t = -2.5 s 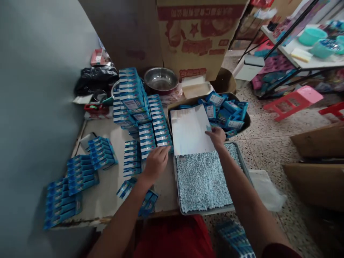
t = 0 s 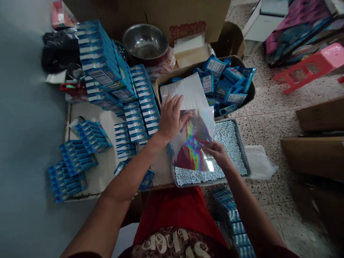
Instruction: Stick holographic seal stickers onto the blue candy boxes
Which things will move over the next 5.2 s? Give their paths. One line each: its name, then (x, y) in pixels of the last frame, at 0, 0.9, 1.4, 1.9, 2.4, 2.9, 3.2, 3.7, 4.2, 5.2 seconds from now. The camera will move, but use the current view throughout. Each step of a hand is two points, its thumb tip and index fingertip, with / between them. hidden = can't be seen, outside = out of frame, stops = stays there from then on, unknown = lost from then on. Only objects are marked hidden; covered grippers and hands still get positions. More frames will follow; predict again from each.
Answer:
holographic sticker sheet: (193, 140) (181, 166) (179, 174) (181, 173) (181, 177) (183, 180) stops
left hand: (193, 115)/(189, 105) (174, 155)/(175, 155) (177, 161)/(175, 161) (172, 155)/(172, 156) (171, 161)/(171, 160) (169, 165)/(169, 161) (168, 166)/(169, 167) (168, 171)/(169, 164) (166, 167)/(170, 167) (158, 172)/(157, 169)
right hand: (202, 149)/(203, 147) (184, 162)/(186, 158) (178, 162)/(178, 163) (176, 155)/(178, 156) (176, 157)/(178, 161) (175, 161)/(177, 163) (174, 163)/(176, 164) (172, 165)/(174, 167) (170, 167)/(172, 166) (165, 165)/(167, 168)

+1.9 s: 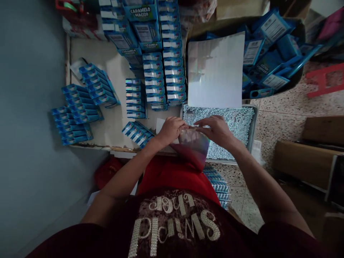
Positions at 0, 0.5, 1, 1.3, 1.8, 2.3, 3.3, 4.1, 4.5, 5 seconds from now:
holographic sticker sheet: (189, 145) (188, 149) (189, 153) (189, 153) (190, 154) (190, 154) (191, 153) (192, 135) (188, 133) (187, 133)
left hand: (187, 127)/(186, 128) (185, 132)/(184, 131) (181, 136)/(182, 132) (180, 137)/(180, 137) (179, 141)/(181, 135) (177, 137)/(180, 138) (168, 140)/(167, 137) (165, 121)/(165, 123) (159, 119)/(160, 121) unknown
right hand: (195, 127)/(195, 128) (192, 129)/(192, 133) (188, 133)/(189, 136) (187, 135)/(187, 137) (185, 136)/(185, 139) (182, 137)/(182, 138) (176, 135)/(177, 138) (172, 117)/(172, 119) (162, 122)/(160, 118) (163, 127)/(162, 126)

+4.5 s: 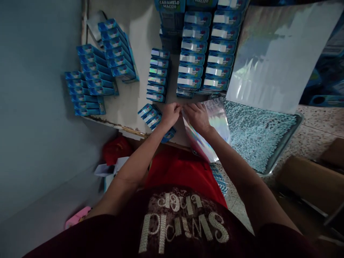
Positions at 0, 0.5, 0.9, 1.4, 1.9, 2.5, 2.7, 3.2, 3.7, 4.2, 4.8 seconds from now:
holographic sticker sheet: (207, 129) (207, 130) (206, 129) (205, 127) (201, 126) stops
holographic seal sticker: hidden hidden hidden hidden (181, 133) (164, 143) (161, 137) (160, 135) (163, 133) stops
holographic seal sticker: hidden hidden hidden hidden hidden (171, 153) (170, 151) (169, 145) (168, 141) (167, 140) (160, 145)
right hand: (185, 112)/(182, 107) (185, 118)/(182, 116) (183, 117)/(182, 116) (182, 120)/(183, 121) (180, 134)/(184, 137) (163, 141)/(168, 142) (162, 133)/(166, 134) (161, 131)/(165, 132) (163, 130)/(170, 129) (158, 130)/(169, 129) (159, 141)/(169, 133)

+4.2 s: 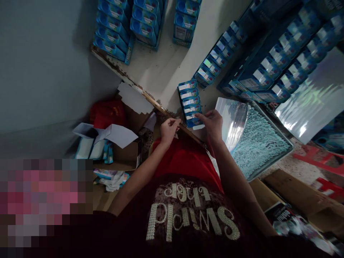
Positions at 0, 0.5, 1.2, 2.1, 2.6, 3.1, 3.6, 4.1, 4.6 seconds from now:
holographic sticker sheet: (231, 127) (231, 127) (231, 127) (231, 127) (231, 127) (232, 128) (225, 130) (193, 118) (176, 104)
row of blue candy boxes: (191, 102) (191, 102) (191, 102) (190, 105) (229, 48) (244, 36) stops
holographic seal sticker: (198, 127) (191, 129) (190, 125) hidden hidden hidden hidden hidden hidden
left hand: (182, 118)/(179, 123) (190, 128)/(185, 131) (186, 125)/(184, 127) unknown
right hand: (195, 113)/(205, 117) (194, 125)/(201, 120) (195, 122)/(201, 119) (194, 104)/(193, 95) (241, 53)/(245, 40) (238, 121)/(233, 120) (227, 109)/(223, 102) (189, 91)/(185, 83) (171, 95)/(168, 79)

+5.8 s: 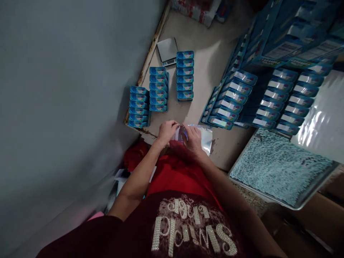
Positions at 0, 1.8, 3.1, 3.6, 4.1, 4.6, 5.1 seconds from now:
holographic sticker sheet: (191, 142) (188, 134) stops
holographic seal sticker: hidden (196, 50) (192, 60) (194, 63) (194, 58) stops
holographic seal sticker: hidden hidden (194, 78) (194, 80) (196, 74) (188, 70) (191, 67)
left hand: (178, 125)/(180, 126) (189, 66)/(181, 63) (187, 56)/(185, 62) unknown
right hand: (183, 133)/(182, 123) (202, 46)/(209, 59) (198, 57)/(198, 63) (200, 62)/(205, 62) (209, 45)/(212, 56) (195, 65)/(205, 68) (198, 65)/(205, 63)

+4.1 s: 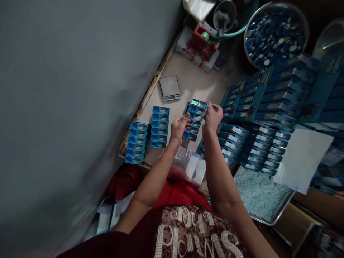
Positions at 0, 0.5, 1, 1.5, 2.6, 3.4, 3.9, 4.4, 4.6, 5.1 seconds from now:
holographic sticker sheet: (187, 166) (187, 166) (187, 166) (187, 166) (185, 165) (179, 167) (179, 169) stops
holographic seal sticker: (198, 119) (192, 116) (193, 110) stops
left hand: (191, 113)/(190, 118) (189, 111)/(186, 115) (188, 107)/(187, 111) (188, 106)/(187, 110) (181, 150)/(185, 147) (176, 151)/(178, 151) (176, 152)/(177, 152) stops
right hand: (211, 100)/(212, 106) (198, 114)/(206, 114) (199, 109)/(205, 108) (199, 109)/(206, 107) (191, 168)/(189, 164) (179, 159)/(179, 150) (180, 159)/(180, 150) (182, 162)/(181, 152) (182, 160)/(180, 151) (181, 163)/(179, 155)

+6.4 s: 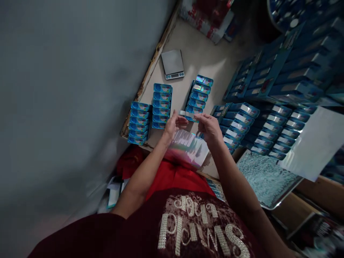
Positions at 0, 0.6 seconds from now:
holographic seal sticker: (186, 114) (190, 108)
holographic seal sticker: (198, 133) (197, 125)
left hand: (176, 110)/(185, 120) (186, 102)/(183, 106)
right hand: (194, 115)/(197, 118) (193, 107)/(195, 110)

